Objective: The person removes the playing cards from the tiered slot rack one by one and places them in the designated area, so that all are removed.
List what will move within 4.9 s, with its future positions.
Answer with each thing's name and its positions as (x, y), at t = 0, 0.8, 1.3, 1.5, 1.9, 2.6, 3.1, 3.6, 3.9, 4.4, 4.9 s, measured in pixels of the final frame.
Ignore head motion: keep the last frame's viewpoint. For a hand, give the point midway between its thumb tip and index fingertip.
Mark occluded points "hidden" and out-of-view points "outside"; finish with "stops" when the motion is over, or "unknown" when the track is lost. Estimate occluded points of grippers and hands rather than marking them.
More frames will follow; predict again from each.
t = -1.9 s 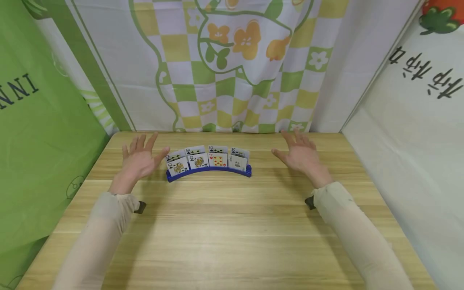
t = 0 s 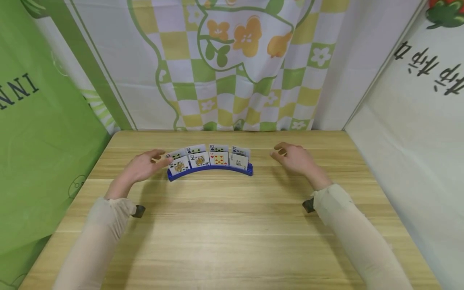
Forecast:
left hand: (172, 154) (172, 163) (171, 166) (171, 167) (170, 170) (171, 173) stops
right hand: (275, 149) (272, 156) (269, 157) (268, 158) (265, 160) (261, 160) (258, 162) (254, 162) (252, 160) stops

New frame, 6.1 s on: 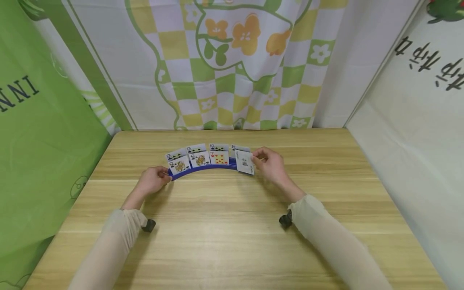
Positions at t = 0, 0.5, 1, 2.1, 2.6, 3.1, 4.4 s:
joker playing card: (245, 162) (249, 165) (257, 164) (266, 154) (266, 153) (267, 154) (270, 158)
right hand: (256, 157) (259, 157) (268, 155) (278, 146) (277, 144) (278, 144) (280, 151)

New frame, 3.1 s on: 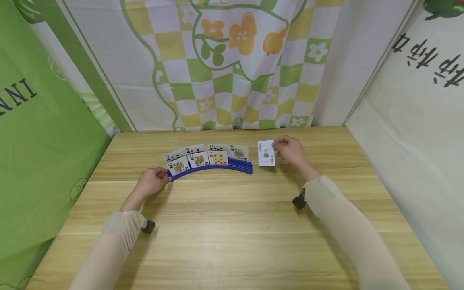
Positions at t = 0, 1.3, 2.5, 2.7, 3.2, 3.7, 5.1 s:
right hand: (277, 144) (279, 150) (280, 150) (279, 149) (277, 149) (272, 148) (265, 151)

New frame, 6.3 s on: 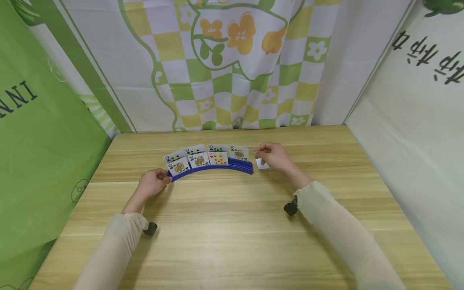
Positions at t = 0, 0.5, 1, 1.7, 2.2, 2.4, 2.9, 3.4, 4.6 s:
black king playing card: (239, 153) (239, 153) (239, 153) (239, 153) (241, 150) (242, 150) (246, 150) (251, 149) (259, 144)
right hand: (258, 152) (255, 153) (252, 152) (250, 151) (253, 148) (254, 146) (257, 143) (262, 141) (272, 139)

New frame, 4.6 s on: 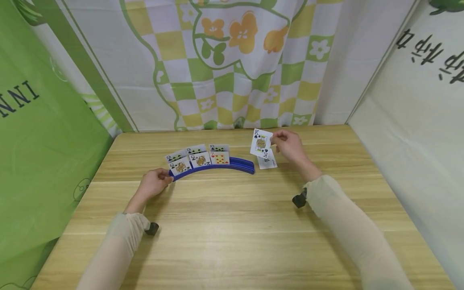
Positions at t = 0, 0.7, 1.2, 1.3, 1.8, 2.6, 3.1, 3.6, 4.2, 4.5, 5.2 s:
black king playing card: (261, 143) (269, 145) (274, 146) (276, 146) (281, 147) (286, 150) (285, 154) (284, 157) stops
right hand: (274, 139) (282, 138) (287, 138) (288, 138) (292, 138) (295, 140) (295, 144) (295, 150) (295, 149) (294, 148) (286, 147)

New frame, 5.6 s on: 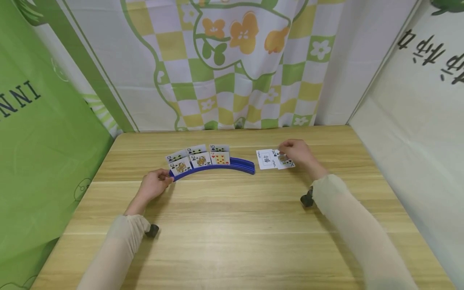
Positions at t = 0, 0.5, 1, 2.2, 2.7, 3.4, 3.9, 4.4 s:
right hand: (282, 148) (276, 148) (271, 150) (259, 152) (254, 153) (247, 154) (243, 154) (239, 154)

